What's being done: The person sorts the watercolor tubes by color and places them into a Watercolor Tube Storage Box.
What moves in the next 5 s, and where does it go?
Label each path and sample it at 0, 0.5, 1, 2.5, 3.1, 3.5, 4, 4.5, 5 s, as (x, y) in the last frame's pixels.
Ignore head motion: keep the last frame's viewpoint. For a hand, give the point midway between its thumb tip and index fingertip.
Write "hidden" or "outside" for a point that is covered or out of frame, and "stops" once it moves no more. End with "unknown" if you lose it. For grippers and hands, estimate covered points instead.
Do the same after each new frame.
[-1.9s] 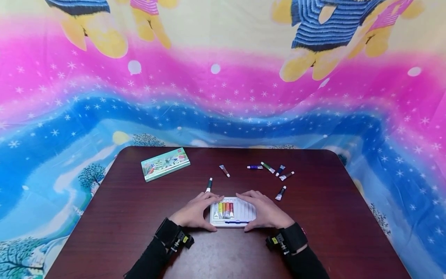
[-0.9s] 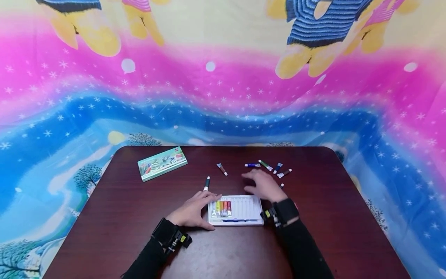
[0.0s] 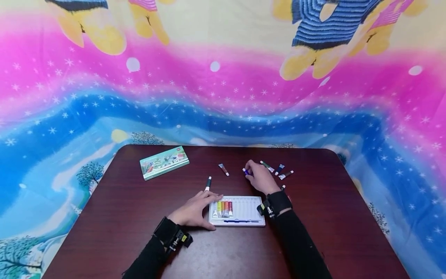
purple paint tube: (247, 172) (243, 185) (237, 194) (235, 208) stops
right hand: (246, 173) (242, 182) (237, 196) (236, 209) (237, 212) (237, 212) (238, 210) (262, 192) (273, 181)

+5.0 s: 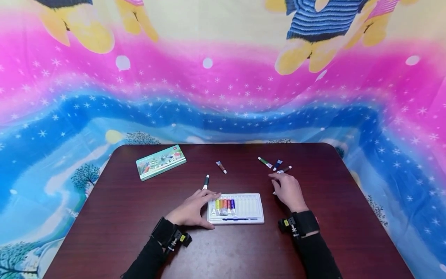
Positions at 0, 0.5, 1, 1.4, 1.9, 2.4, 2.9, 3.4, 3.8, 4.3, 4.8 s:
dark blue paint tube: (277, 165) (277, 167) (274, 169) (272, 163) (275, 169) (274, 177) (272, 180) (270, 175) (271, 170) (260, 169) (254, 171)
right hand: (271, 178) (275, 165) (272, 170) (279, 157) (281, 160) (277, 167) (273, 169) (272, 165) (270, 164) (259, 165) (252, 168)

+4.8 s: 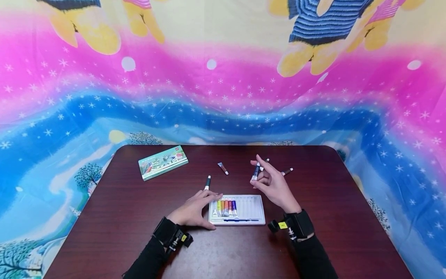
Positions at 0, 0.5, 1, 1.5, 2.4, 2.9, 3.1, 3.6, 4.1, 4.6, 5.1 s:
dark blue paint tube: (256, 171) (253, 173) (253, 174) (240, 200) (238, 206) stops
right hand: (254, 169) (251, 171) (250, 172) (237, 199) (236, 206) (238, 208) (239, 208) (240, 207) (252, 193) (278, 185) (276, 186)

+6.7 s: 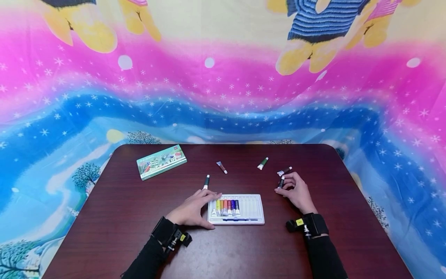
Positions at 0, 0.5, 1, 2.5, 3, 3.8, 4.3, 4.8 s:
black paint tube: (282, 184) (284, 179) (283, 180) (241, 201) (241, 205) stops
right hand: (280, 184) (283, 180) (281, 179) (240, 201) (239, 206) stops

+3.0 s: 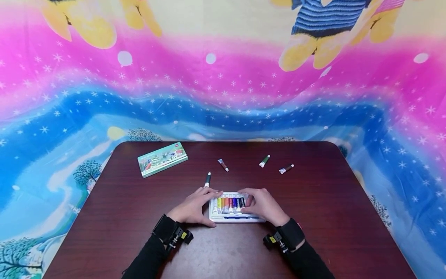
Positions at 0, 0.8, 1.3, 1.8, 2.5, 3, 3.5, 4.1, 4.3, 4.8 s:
black paint tube: (242, 203) (242, 203) (242, 203) (242, 203) (242, 202) (242, 203) (241, 203) (242, 198) (239, 190) (237, 184)
right hand: (240, 204) (241, 206) (242, 205) (242, 205) (242, 203) (241, 203) (240, 203) (244, 197) (242, 188) (241, 183)

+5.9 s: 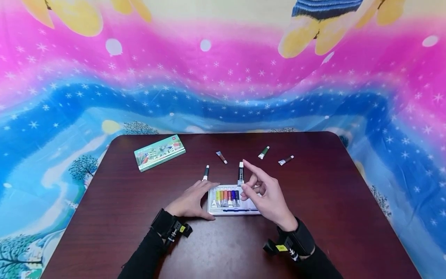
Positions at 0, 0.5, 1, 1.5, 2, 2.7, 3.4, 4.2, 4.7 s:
black paint tube: (241, 173) (244, 171) (268, 177) (267, 173) stops
dark green paint tube: (206, 173) (206, 173) (206, 173) (206, 173) (206, 173) (204, 174) (218, 176) (239, 193) (240, 197)
left hand: (218, 201) (219, 202) (218, 202) (218, 202) (218, 191) (204, 177) (221, 176) (243, 193) (245, 195)
right hand: (243, 175) (247, 173) (271, 175) (256, 189) (254, 199) stops

